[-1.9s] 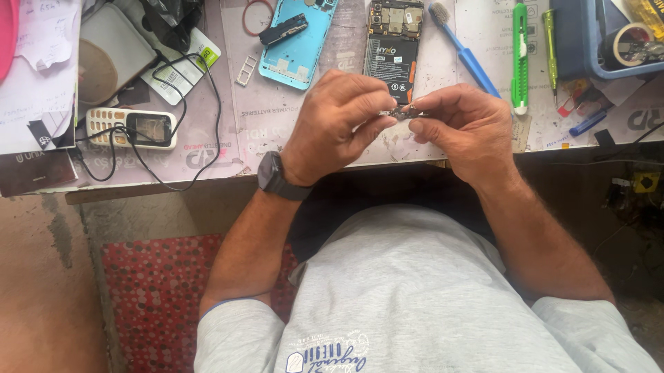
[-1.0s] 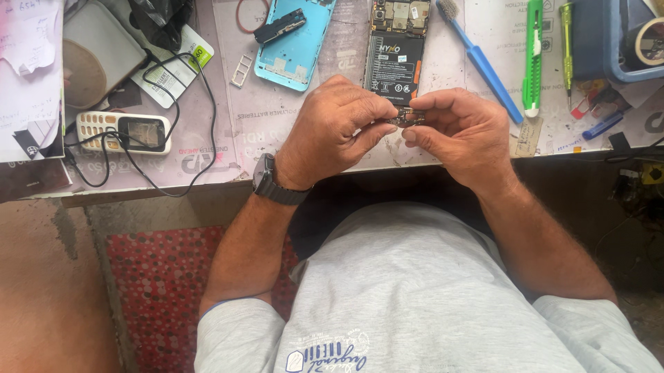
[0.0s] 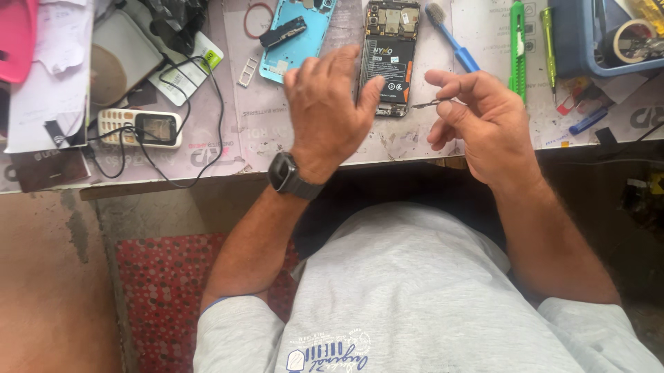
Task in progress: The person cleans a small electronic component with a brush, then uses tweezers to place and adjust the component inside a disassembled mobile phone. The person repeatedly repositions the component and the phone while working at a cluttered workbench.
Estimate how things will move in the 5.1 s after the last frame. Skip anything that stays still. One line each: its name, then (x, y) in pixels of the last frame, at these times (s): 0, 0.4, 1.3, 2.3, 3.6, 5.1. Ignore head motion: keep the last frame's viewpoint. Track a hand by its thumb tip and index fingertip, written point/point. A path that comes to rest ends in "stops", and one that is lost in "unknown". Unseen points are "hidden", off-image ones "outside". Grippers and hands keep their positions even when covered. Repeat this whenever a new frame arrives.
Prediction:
small circuit board: (426, 104) (407, 111) (423, 111) (423, 121) (421, 111) (418, 110)
left hand: (382, 79)/(355, 43) (385, 76)/(360, 37) (378, 51)/(361, 29) (385, 67)/(378, 26) (393, 79)/(383, 32) (397, 90)/(379, 24)
right hand: (445, 105)/(445, 98) (411, 111)/(410, 107) (433, 104)/(430, 99) (444, 112)/(449, 102) (435, 103)/(453, 97) (433, 111)/(440, 89)

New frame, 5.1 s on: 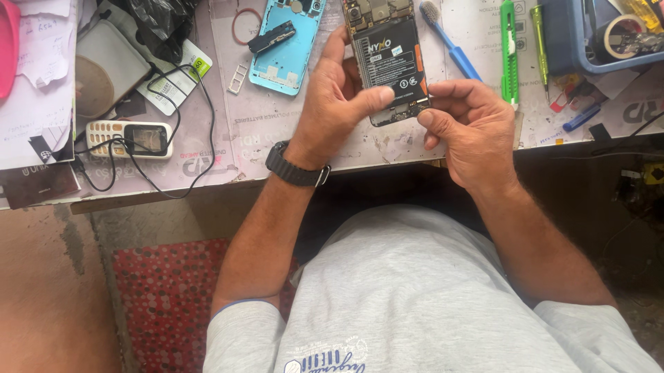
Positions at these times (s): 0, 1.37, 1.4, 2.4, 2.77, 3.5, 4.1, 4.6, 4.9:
small circuit board: (412, 112) (409, 105) (410, 106) (398, 114) stops
green utility knife: (509, 54) (509, 54) (509, 54) (501, 16) (513, 50) (454, 75) (445, 71) stops
left hand: (391, 92)/(370, 26) (399, 106)/(354, 12) (399, 107)/(354, 12) (388, 95)/(387, 32) (385, 104)/(378, 42) (383, 112)/(369, 75) (387, 120)/(374, 77) (388, 124)/(375, 80) (395, 117)/(387, 68)
right hand: (427, 112)/(433, 89) (424, 110)/(428, 95) (425, 109)/(429, 95) (495, 52)/(509, 24) (502, 66)/(512, 27) (444, 98)/(440, 72) (465, 92)/(450, 78) outside unknown

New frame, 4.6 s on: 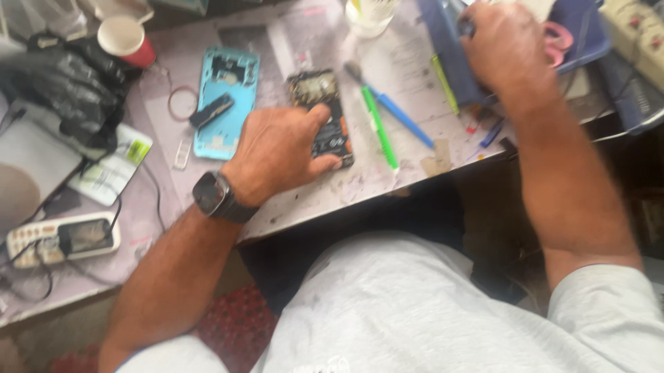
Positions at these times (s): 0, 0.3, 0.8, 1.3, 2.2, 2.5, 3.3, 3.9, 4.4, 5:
metal tweezers: hidden hidden (426, 166) (426, 155) (420, 147) (421, 136) (410, 160) (408, 121) (378, 127) (379, 133)
left hand: (337, 164)/(317, 128) (343, 157)/(325, 116) (340, 166)/(320, 125) (343, 166)/(325, 124) (345, 167)/(326, 124) (346, 167)/(327, 124) (348, 169)/(347, 143) (338, 140)/(326, 116) (330, 182)/(301, 132) (325, 161)/(305, 127)

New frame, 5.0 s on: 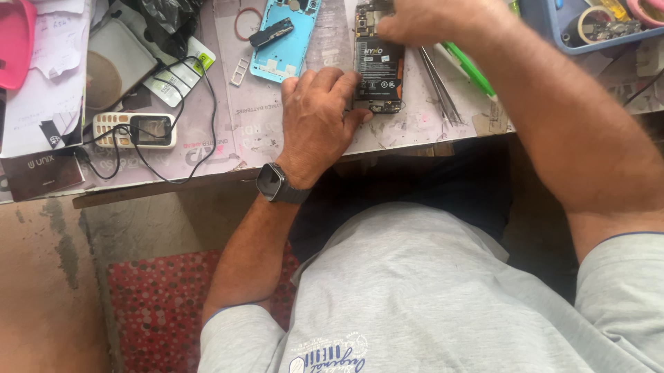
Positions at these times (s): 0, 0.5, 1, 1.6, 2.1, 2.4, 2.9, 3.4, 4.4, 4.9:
opened smartphone with exposed battery: (379, 58) (393, 54) (372, 70) (411, 164) (416, 185) (416, 200) (417, 199) (419, 205) stops
small circuit board: (390, 107) (379, 110) (323, 42) (401, 117) (408, 154) (410, 175) (411, 175) (414, 179) (406, 178) (407, 179)
left hand: (371, 114)/(357, 74) (362, 112)/(328, 48) (360, 67)/(347, 39) (398, 148)/(406, 125) (395, 163)/(408, 152) (397, 182)/(408, 168) (399, 186)/(415, 169) (406, 190)/(413, 179) (393, 182)/(407, 184) (396, 182)/(402, 190)
right hand: (377, 23)/(394, 16) outside/(407, 5) (417, 100)/(414, 82) (421, 130)/(414, 114) (430, 169)/(426, 148) (425, 184)/(419, 156) (425, 184)/(415, 166) (423, 188)/(420, 162) (420, 186)/(416, 169) (418, 187)/(415, 169)

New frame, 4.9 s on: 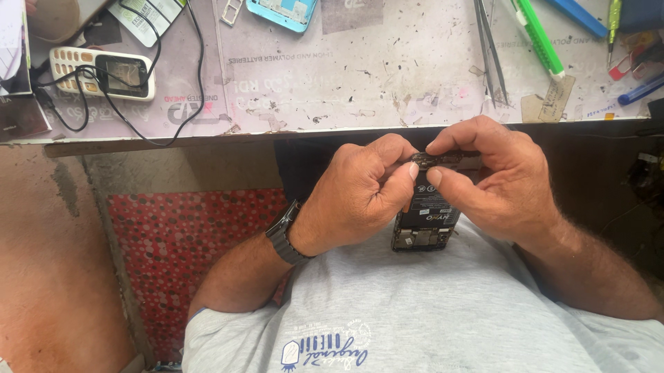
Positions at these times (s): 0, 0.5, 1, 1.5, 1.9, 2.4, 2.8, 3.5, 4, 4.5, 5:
opened smartphone with exposed battery: (428, 203) (427, 203) (425, 207) (426, 211) (424, 211) (421, 207) (419, 209) (429, 219) (425, 221) (421, 202) (421, 197)
small circuit board: (424, 161) (420, 161) (416, 163) (416, 164) (414, 166) (407, 168) (406, 169) (421, 190) (415, 188) (407, 159) (409, 156)
left hand: (412, 168)/(417, 176) (402, 172)/(417, 175) (406, 174)/(409, 181) (412, 174)/(403, 186) (411, 175)/(403, 187) (399, 181)/(411, 175) (399, 173)/(409, 174) (409, 208)/(416, 198) (403, 199)/(418, 196) (408, 169)/(416, 168) (407, 164)/(415, 166)
right hand: (435, 172)/(435, 151) (429, 169)/(432, 152) (424, 170)/(430, 153) (422, 172)/(431, 156) (420, 175)/(431, 161) (425, 187)/(417, 160) (421, 185)/(415, 160) (425, 200)/(432, 178) (429, 202)/(429, 175) (419, 172)/(420, 146) (421, 169)/(422, 145)

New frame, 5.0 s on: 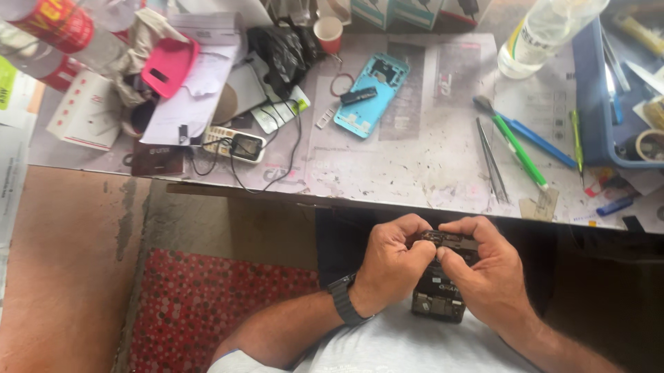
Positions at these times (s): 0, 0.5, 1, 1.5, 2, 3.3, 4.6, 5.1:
opened smartphone with exposed battery: (441, 277) (440, 286) (440, 285) (439, 282) (438, 213) (427, 180) (424, 160) (414, 168)
small circuit board: (432, 238) (434, 252) (433, 250) (431, 247) (455, 185) (443, 143) (470, 148) (454, 145)
metal tweezers: (492, 160) (492, 160) (492, 160) (492, 160) (492, 160) (506, 129) (521, 140) (499, 131)
left hand: (429, 243)/(436, 246) (422, 258)/(435, 258) (427, 257)/(435, 258) (427, 255)/(432, 255) (439, 241)/(436, 182) (422, 164)/(432, 138) (414, 174)/(410, 158) (441, 147)/(448, 139)
right hand: (441, 253)/(443, 232) (446, 268)/(449, 246) (444, 267)/(447, 246) (442, 264)/(446, 242) (456, 203)/(467, 189) (514, 162)/(512, 147) (471, 164)/(472, 153) (468, 153)/(466, 148)

